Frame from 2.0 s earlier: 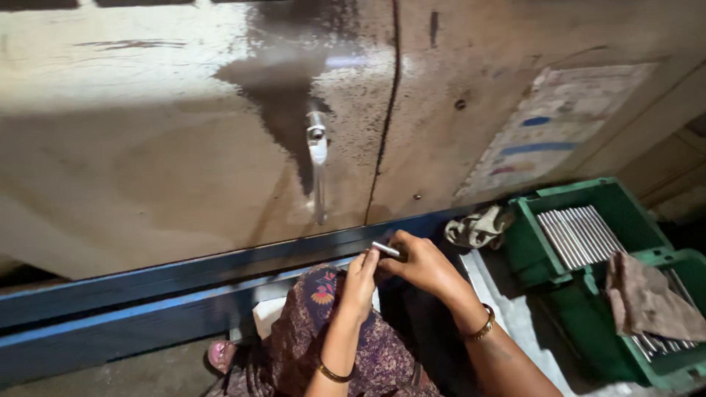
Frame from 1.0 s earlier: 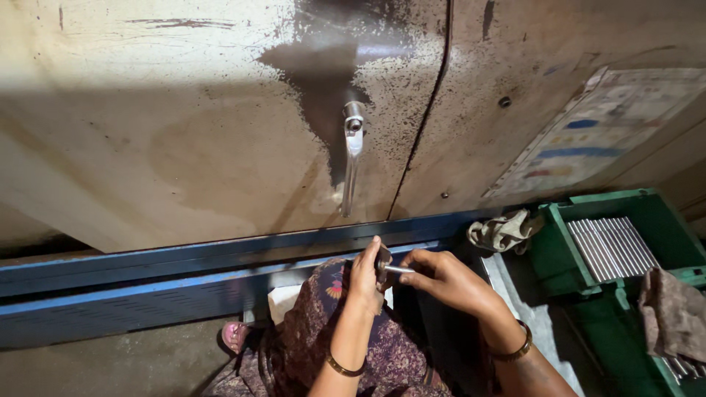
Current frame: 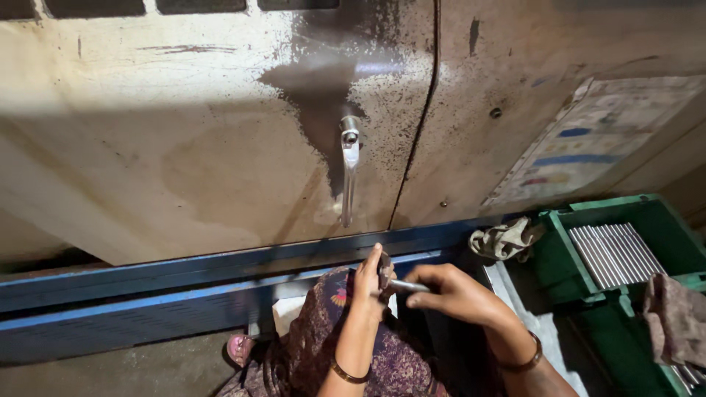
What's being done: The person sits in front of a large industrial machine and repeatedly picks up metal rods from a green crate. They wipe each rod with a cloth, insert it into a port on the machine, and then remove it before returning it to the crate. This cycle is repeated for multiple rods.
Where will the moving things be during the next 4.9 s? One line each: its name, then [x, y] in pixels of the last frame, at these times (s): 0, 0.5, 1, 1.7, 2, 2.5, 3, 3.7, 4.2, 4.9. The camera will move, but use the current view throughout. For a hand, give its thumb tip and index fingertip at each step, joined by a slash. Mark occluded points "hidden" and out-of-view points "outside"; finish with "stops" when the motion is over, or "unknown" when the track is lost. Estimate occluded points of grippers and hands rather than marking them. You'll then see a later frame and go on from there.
shiny metal rod: [410, 286] [401, 281] [399, 279] [396, 274] [395, 271] [434, 241] [508, 253] [474, 253] [440, 258] [443, 257]
small dark sandpaper piece: [386, 272] [385, 271] [389, 274] [387, 271] [386, 268] [415, 267] [488, 271] hidden hidden hidden
left hand: [377, 243]/[381, 261] [377, 248]/[381, 264] [382, 248]/[388, 265] [380, 247]/[388, 260] [378, 245]/[385, 257] [406, 244]/[418, 253] [482, 264]/[480, 259] [456, 264]/[455, 258] [433, 254]/[436, 251] [441, 257]/[444, 256]
right hand: [407, 303]/[405, 294] [407, 288]/[406, 280] [407, 278]/[410, 289] [402, 271]/[406, 281] [401, 270]/[408, 280] [428, 255]/[432, 250] [500, 268]/[510, 260] [474, 267]/[476, 254] [444, 273]/[445, 261] [450, 269]/[451, 266]

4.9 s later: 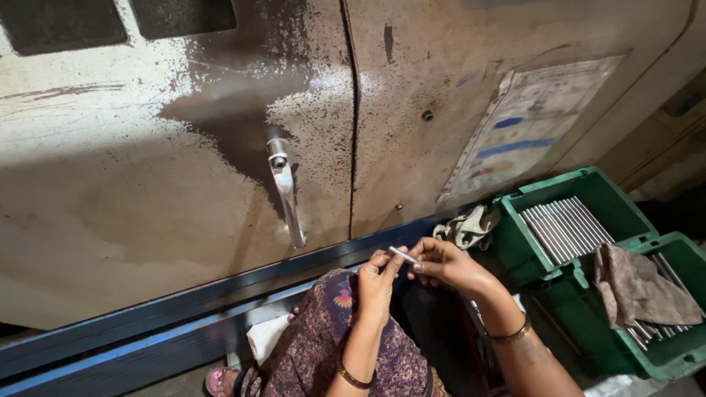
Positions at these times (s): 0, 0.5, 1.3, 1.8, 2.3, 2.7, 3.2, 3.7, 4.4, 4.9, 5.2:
shiny metal rod: [405, 256] [405, 252] [493, 210] [557, 210] hidden hidden hidden hidden hidden hidden hidden
cream cloth rag: [466, 228] [466, 228] [466, 228] [466, 228] [466, 228] [466, 228] [460, 229] [427, 258] [383, 274] [368, 269] [367, 274]
left hand: [403, 256]/[407, 254] [402, 256]/[403, 253] [424, 258]/[425, 252] [420, 261]/[423, 258] [422, 262]/[424, 259] [422, 260]/[424, 257] [407, 261]/[407, 255] [386, 262]/[383, 249] [360, 255]/[376, 246] [349, 253]/[360, 243] [358, 251]/[374, 242]
right hand: [413, 267]/[413, 264] [411, 266]/[414, 254] [492, 222]/[493, 209] [553, 214]/[557, 202] [537, 222]/[536, 201] [538, 216]/[528, 197] [476, 236]/[469, 223] [462, 198]/[450, 191] [371, 244]/[347, 236] [366, 254]/[372, 219] [370, 270]/[363, 249]

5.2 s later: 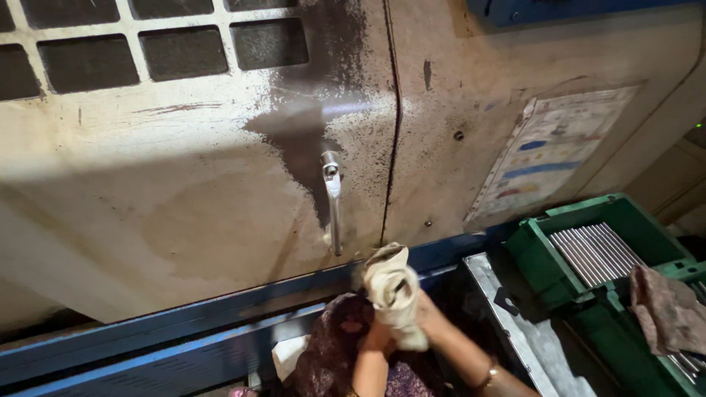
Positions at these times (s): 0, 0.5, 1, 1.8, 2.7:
cream cloth rag: [394, 292] [388, 276] [385, 279] [401, 280] [477, 270]
left hand: [385, 270]/[400, 262] [383, 267]/[394, 258] [390, 267]/[399, 263] [389, 271]/[390, 260] [420, 290]/[421, 276]
right hand: [397, 290]/[389, 269] [377, 290]/[374, 265] [383, 297]/[381, 281] [422, 268]/[414, 265] [494, 236]/[482, 247]

